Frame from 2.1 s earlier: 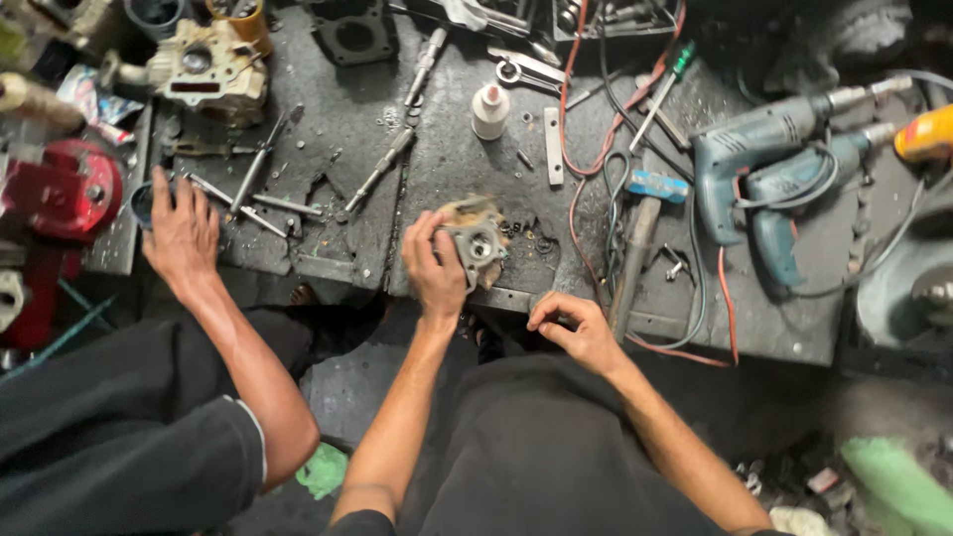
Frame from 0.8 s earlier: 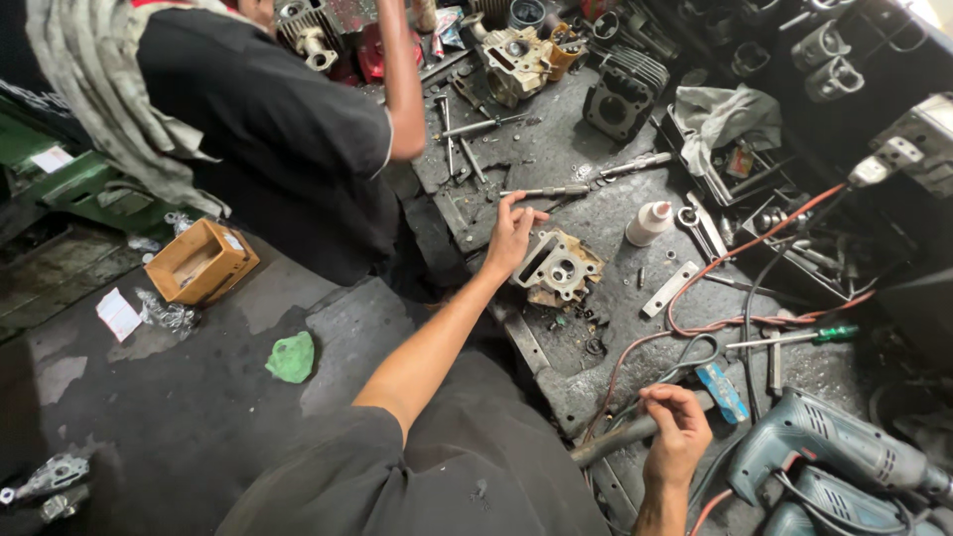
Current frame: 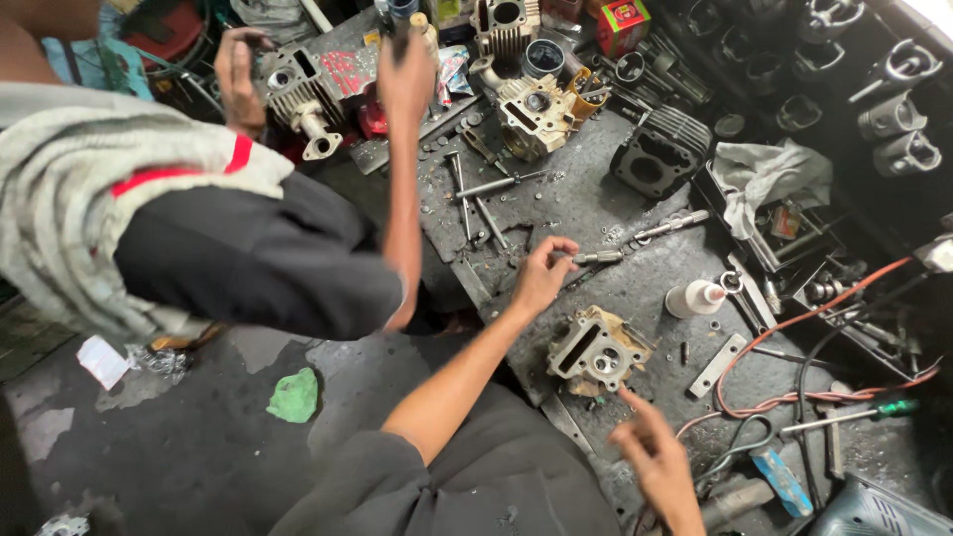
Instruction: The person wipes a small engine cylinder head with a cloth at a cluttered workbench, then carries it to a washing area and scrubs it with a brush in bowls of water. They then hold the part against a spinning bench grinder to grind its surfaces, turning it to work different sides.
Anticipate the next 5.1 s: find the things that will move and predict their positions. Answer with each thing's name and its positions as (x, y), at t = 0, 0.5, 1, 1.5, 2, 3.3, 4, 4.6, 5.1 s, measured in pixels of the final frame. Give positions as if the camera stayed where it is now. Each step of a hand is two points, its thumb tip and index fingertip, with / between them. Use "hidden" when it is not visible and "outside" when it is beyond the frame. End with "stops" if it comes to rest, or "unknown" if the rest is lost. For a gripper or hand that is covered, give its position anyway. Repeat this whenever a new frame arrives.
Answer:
crumpled red and silver packet: (453, 71) (453, 71) (453, 71) (452, 58) (603, 205) (717, 402) (617, 252) (587, 167) (480, 46)
left hand: (565, 259)/(573, 248) (596, 276)/(596, 271) (467, 103)/(455, 70) (457, 69)/(461, 71) (591, 212)/(592, 203) (679, 397)/(694, 380) (604, 262)/(601, 247) (572, 170)/(565, 157) (511, 23)/(518, 29)
right hand: (617, 436)/(625, 398) (597, 408)/(613, 366) (592, 412)/(609, 367) (590, 418)/(605, 370) (629, 386)/(643, 358) (685, 403)/(714, 405) (592, 410)/(605, 374) (633, 427)/(632, 406) (628, 439)/(626, 414)

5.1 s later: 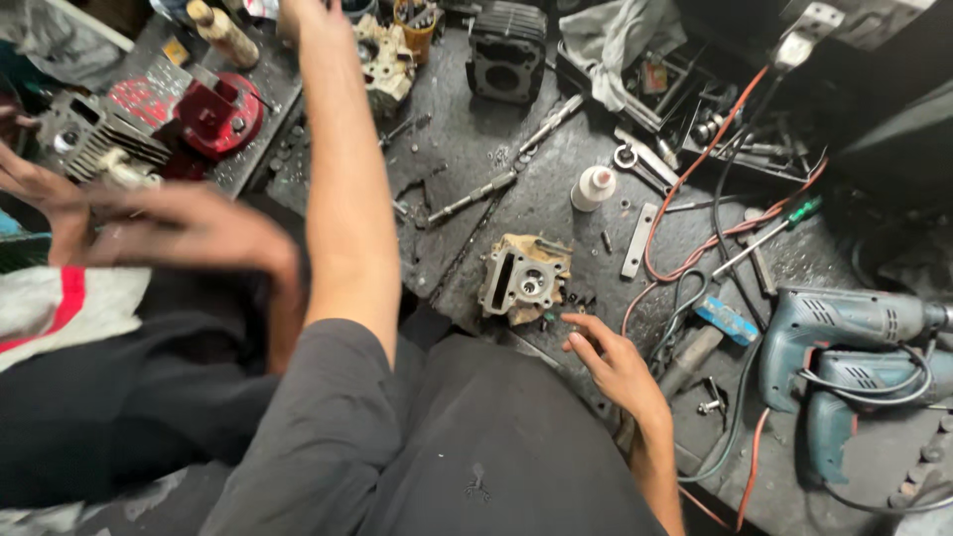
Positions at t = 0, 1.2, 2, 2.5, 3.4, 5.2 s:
crumpled red and silver packet: (264, 7) (323, 39) stops
light grey cloth rag: (618, 42) (645, 6) (715, 338) (631, 334) (645, 110) (635, 105)
left hand: outside (650, 27)/(649, 4) (622, 363)/(651, 361) (613, 345)/(640, 298) (511, 298)/(503, 286) (478, 272)/(477, 266)
right hand: (574, 339)/(567, 316) (584, 362)/(578, 340) (730, 362)/(700, 325) (642, 357)/(625, 317) (660, 127)/(675, 105) (729, 136)/(727, 150)

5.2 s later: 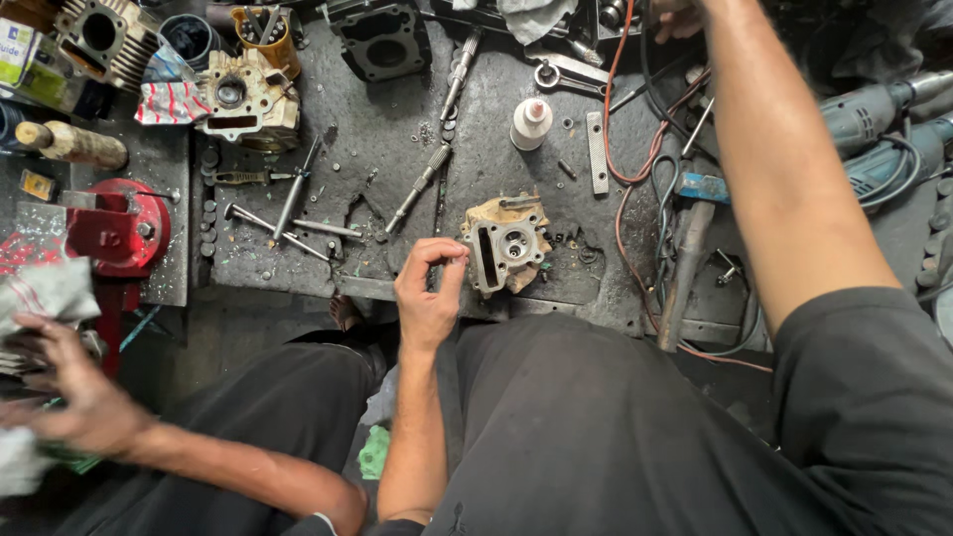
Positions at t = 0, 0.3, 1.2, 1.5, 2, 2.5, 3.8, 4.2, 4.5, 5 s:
small engine cylinder head: (506, 246) (506, 246) (510, 243) (504, 239) (505, 237) (481, 263) (478, 276) stops
thin metal engine valve: hidden hidden (597, 232) (528, 235) (515, 239) (496, 266) hidden hidden hidden hidden
left hand: (458, 258)/(454, 253) (453, 262)/(448, 259) (468, 251)/(475, 247) (484, 288)/(470, 293) (509, 273)/(484, 280) (481, 288)/(453, 292) (486, 305)/(471, 291) (488, 303)/(470, 296) stops
right hand: outside/(639, 14) outside/(698, 6) (592, 246)/(608, 200) (536, 234)/(540, 214) (521, 241)/(525, 227) (513, 273)/(498, 250) (500, 285)/(490, 269) (498, 282)/(495, 270) stops

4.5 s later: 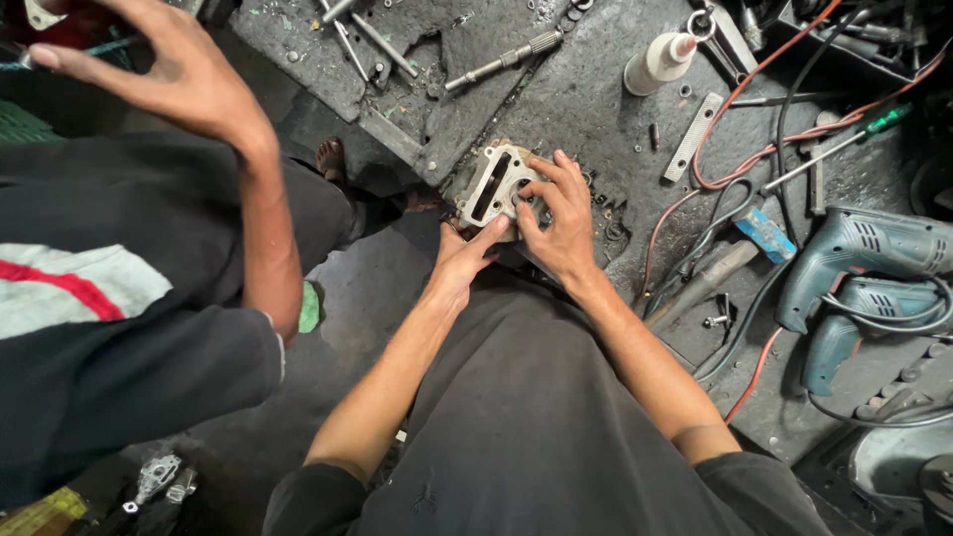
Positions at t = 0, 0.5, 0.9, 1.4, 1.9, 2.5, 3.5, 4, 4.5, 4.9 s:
small engine cylinder head: (506, 192) (505, 191) (503, 188) (513, 189) (510, 198) (513, 196) (509, 209) (510, 206) (492, 180) (512, 162)
thin metal engine valve: hidden hidden hidden (852, 98) (527, 196) (528, 195) hidden hidden hidden hidden
left hand: (502, 221)/(482, 208) (503, 219)/(476, 209) (501, 222)/(484, 202) (499, 223)/(479, 202) (503, 231)/(488, 214) (506, 228)/(478, 218) (506, 240)/(475, 233) (501, 239)/(473, 228) (469, 175)/(416, 122) (568, 181)/(547, 170)
right hand: (523, 205)/(529, 194) (524, 206)/(530, 195) (525, 203)/(532, 191) (899, 94)/(884, 92) (535, 198)/(547, 195) (533, 224)/(536, 199) (527, 228)/(532, 216) (550, 214)/(557, 205) (544, 208)/(546, 180) (560, 239)/(563, 225)

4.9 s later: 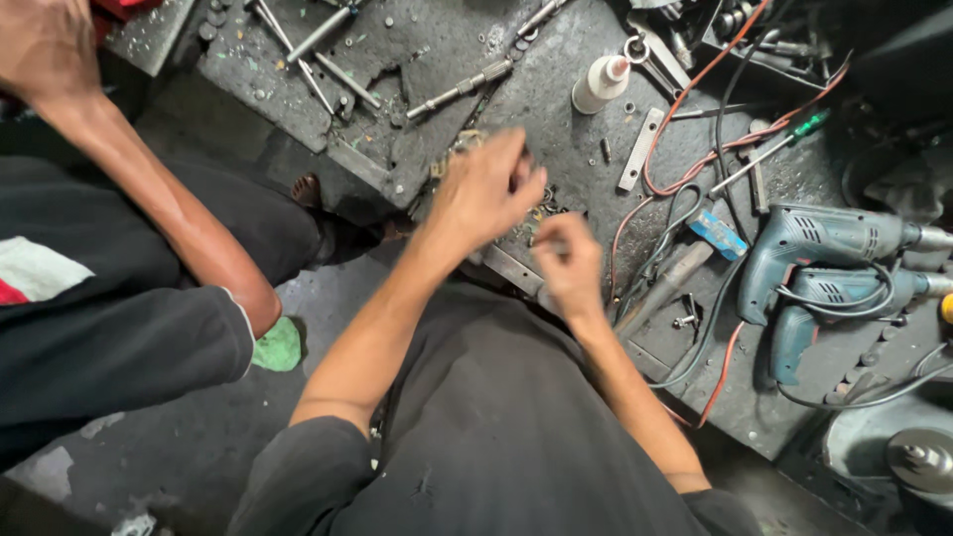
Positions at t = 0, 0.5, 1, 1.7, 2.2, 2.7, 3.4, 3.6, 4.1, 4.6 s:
small engine cylinder head: (474, 167) (493, 188) (496, 190) (494, 188) (493, 191) (488, 187) (488, 187) (487, 187) (486, 182) (491, 195)
left hand: (530, 183)/(509, 173) (494, 278)/(473, 281) (486, 238)/(458, 223) (487, 230)/(455, 216) (483, 230)/(457, 217) (478, 225)/(449, 211) (478, 225)/(448, 209) (479, 226)/(448, 210) (479, 228)/(450, 206) (439, 229)/(421, 213)
right hand: (528, 242)/(530, 228) (555, 178)/(560, 174) (506, 194)/(513, 189) (508, 189)/(513, 187) (512, 218)/(504, 193) (499, 222)/(490, 197) (492, 210)/(492, 192) (493, 210)/(494, 192) (485, 214)/(493, 188) outside

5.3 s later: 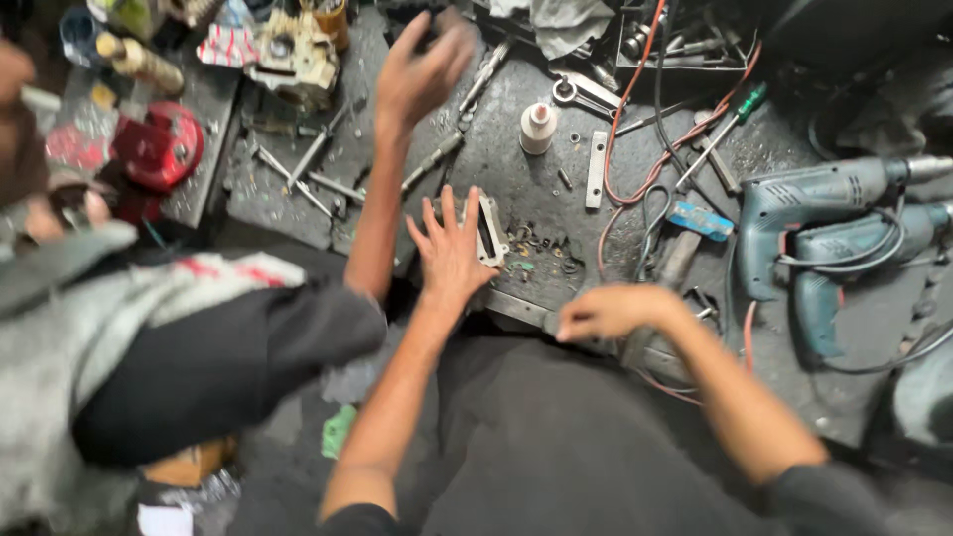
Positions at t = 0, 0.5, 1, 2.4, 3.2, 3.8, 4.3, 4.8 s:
small engine cylinder head: (476, 232) (486, 351) outside outside outside outside outside outside
left hand: (499, 268)/(473, 187) (476, 371)/(482, 297) outside outside outside outside outside outside
right hand: (563, 340)/(570, 338) (623, 333)/(621, 336) (467, 464)/(474, 461) outside outside outside outside outside

